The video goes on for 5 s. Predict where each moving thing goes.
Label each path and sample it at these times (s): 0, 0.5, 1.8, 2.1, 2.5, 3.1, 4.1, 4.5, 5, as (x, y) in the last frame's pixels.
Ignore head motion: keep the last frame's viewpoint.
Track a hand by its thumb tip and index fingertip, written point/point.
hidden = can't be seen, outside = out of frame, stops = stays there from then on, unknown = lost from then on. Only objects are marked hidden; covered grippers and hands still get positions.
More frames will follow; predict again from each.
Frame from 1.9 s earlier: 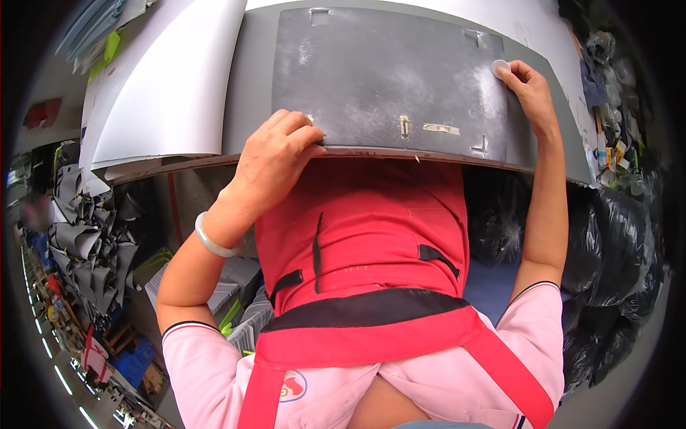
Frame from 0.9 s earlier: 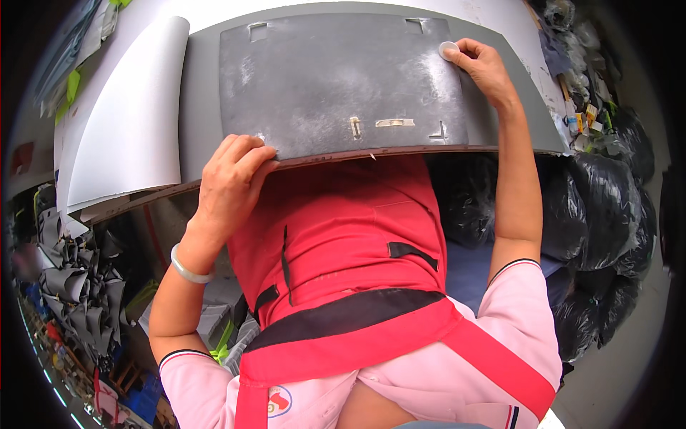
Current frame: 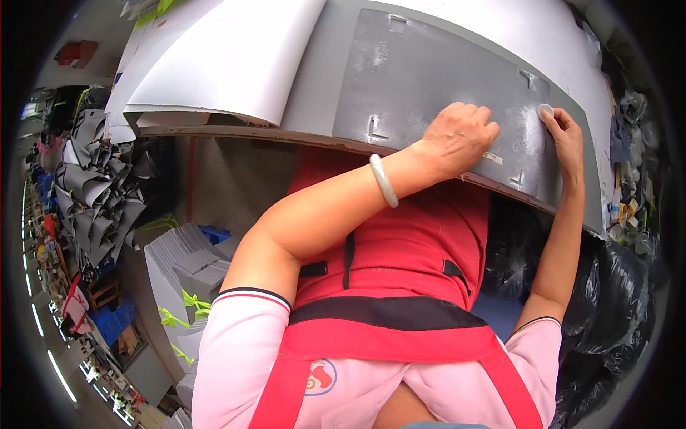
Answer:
round white tailor's chalk: (544, 112) (517, 177) (522, 71) (532, 75) (529, 76) (395, 15) (389, 100) (380, 146) (388, 133)
left hand: (480, 138)/(480, 136) (481, 133)/(492, 119) (479, 140)/(491, 126) (481, 140)/(491, 126) (481, 139)/(492, 125) (485, 149)/(495, 126) (500, 145)/(507, 117) (493, 154)/(502, 120) (489, 149)/(499, 120)
right hand: (543, 111)/(541, 116) (518, 180)/(520, 177) (524, 70)/(525, 71) (530, 73)/(531, 75) (526, 71)/(529, 71) (395, 13)/(399, 13) (388, 85)/(394, 87) (379, 127)/(381, 124) (391, 132)/(399, 123)

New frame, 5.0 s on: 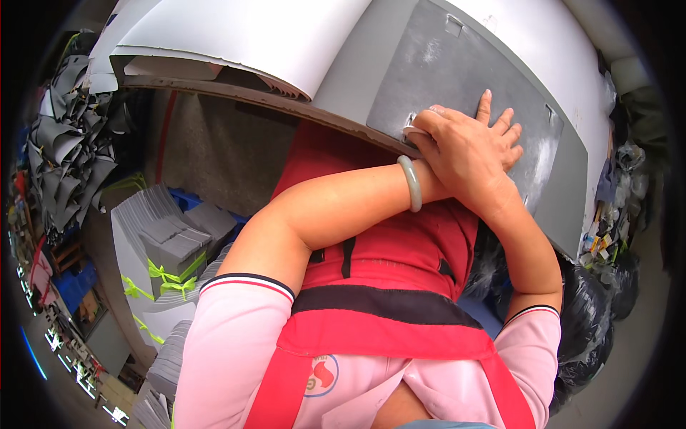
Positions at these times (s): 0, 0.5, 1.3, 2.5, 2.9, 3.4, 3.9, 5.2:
dark gray slotted template: (467, 94) (467, 94) (510, 82) (511, 96) (544, 111) (508, 111) (483, 100) (470, 105)
round white tailor's chalk: (414, 132) (554, 141) (577, 140) (579, 178) (572, 191) (570, 175) (559, 145) (553, 138)
gray sheet with white backing: (361, 62) (361, 62) (361, 62) (331, 96) (404, 64) (247, 9) (297, 3) (297, 3)
left hand: (501, 169)/(516, 145) (502, 156)/(509, 144) (471, 201)/(483, 197) (522, 163)/(525, 161) outside (113, 48)/(118, 55) outside (457, 206)/(454, 208)
right hand: (418, 132)/(427, 124) (553, 138)/(554, 140) (574, 142)/(567, 134) (581, 180)/(576, 175) (575, 193)/(566, 167) (571, 178)/(557, 159) (560, 144)/(553, 144) (553, 136)/(548, 138)

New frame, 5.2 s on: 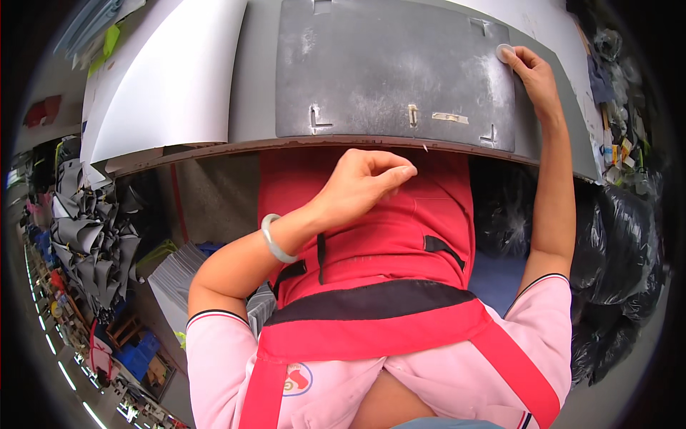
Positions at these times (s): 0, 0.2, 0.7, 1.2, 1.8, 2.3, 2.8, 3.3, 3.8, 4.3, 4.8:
round white tailor's chalk: (505, 53) (503, 52) (501, 51) (505, 53) (505, 53) (500, 51) (507, 54) (511, 90) (490, 135) (505, 127) (476, 22)
left hand: (410, 171)/(413, 175) (424, 145)/(431, 156) (244, 182)/(236, 185) (327, 136)/(328, 123) (324, 136)/(326, 125) (321, 137)/(323, 126) (422, 127)/(416, 116) (444, 102)/(452, 91) (443, 100)/(453, 86) (443, 101)/(452, 87) (442, 108)/(453, 94)
right hand: (502, 51)/(501, 56) (501, 51)/(499, 54) (500, 52)/(498, 55) (502, 52)/(501, 56) (501, 52)/(500, 57) (495, 49)/(496, 56) (502, 51)/(502, 57) (511, 89)/(508, 88) (494, 136)/(496, 132) (504, 123)/(503, 116) (480, 22)/(480, 20)

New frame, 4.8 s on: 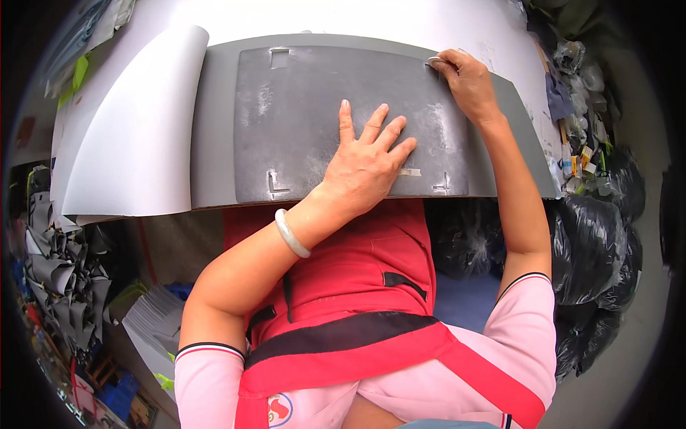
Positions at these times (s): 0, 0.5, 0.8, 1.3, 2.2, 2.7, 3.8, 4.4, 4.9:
dark gray slotted template: (349, 118) (349, 118) (349, 118) (349, 118) (349, 118) (349, 118) (363, 102) (366, 76) (364, 77)
round white tailor's chalk: (435, 61) (444, 65) (423, 45) (281, 43) (287, 150) (285, 160) (471, 88) (470, 74) (466, 75)
left hand: (398, 157)/(408, 142) (399, 157)/(409, 140) (399, 158)/(410, 139) (407, 160)/(420, 134) (415, 154)/(421, 125) (412, 166)/(415, 131) (405, 150)/(413, 133) (329, 191)/(331, 179) (317, 191)/(323, 180)
right hand: (438, 61)/(439, 58) (440, 64)/(443, 60) (417, 45)/(418, 41) (279, 43)/(286, 38) (282, 135)/(289, 133) (284, 170)/(284, 154) (470, 87)/(465, 90) (470, 76)/(461, 76) (467, 77)/(458, 77)

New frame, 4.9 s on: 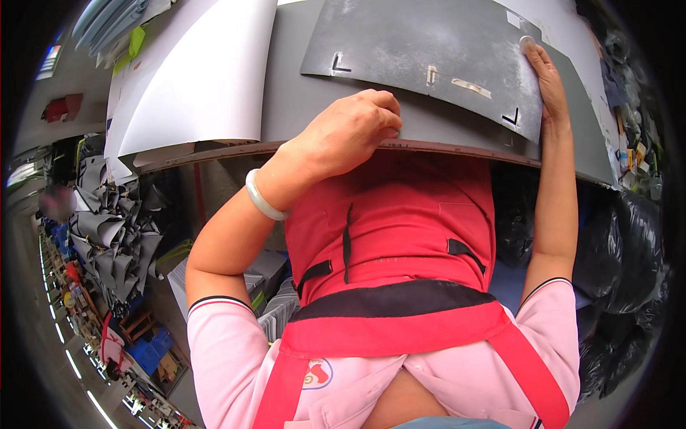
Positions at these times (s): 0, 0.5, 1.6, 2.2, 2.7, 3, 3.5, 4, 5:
dark gray slotted template: (431, 43) (429, 44) hidden (429, 47) (465, 28) (472, 41) (500, 45) (466, 61) (426, 71)
round white tailor's chalk: (526, 44) (525, 45) hidden (526, 46) (566, 55) (591, 89) (581, 109) (559, 83) (522, 57)
gray sheet with white backing: (292, 99) (292, 99) (292, 99) (292, 99) (292, 99) (327, 92) (334, 72) (214, 88) (213, 76)
left hand: (390, 136)/(396, 126) (383, 129)/(392, 118) (362, 130)/(368, 123) (357, 135)/(372, 125) (485, 147)/(498, 139) (538, 130)/(544, 117) outside (114, 159)/(109, 173) (359, 140)/(360, 125)

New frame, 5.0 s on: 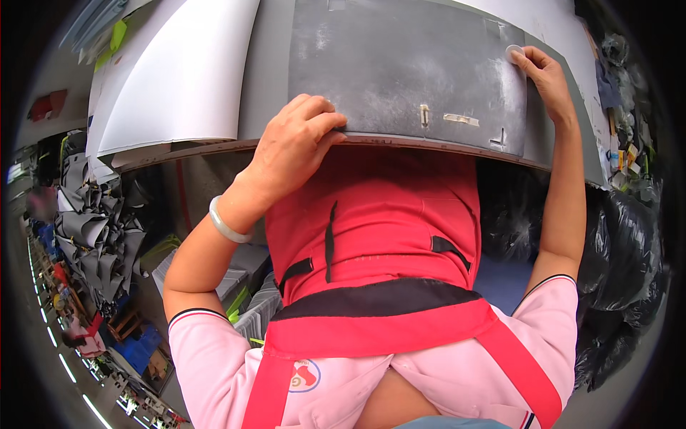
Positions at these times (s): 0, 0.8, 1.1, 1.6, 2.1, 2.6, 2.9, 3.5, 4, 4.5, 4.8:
round white tailor's chalk: (514, 54) (506, 52) (506, 53) (523, 61) (498, 140) (509, 142) (514, 77) (494, 24) (499, 30) outside outside
left hand: (339, 137)/(340, 122) (332, 136)/(333, 125) (338, 135)/(338, 123) (459, 110)/(454, 107) unknown
right hand: (513, 53)/(513, 61) (504, 54)/(506, 60) (504, 53)/(505, 59) (523, 60)/(523, 64) (500, 142)/(499, 138) (507, 140)/(510, 134) (512, 77)/(511, 79) (493, 24)/(496, 25) (497, 27)/(496, 26) outside outside

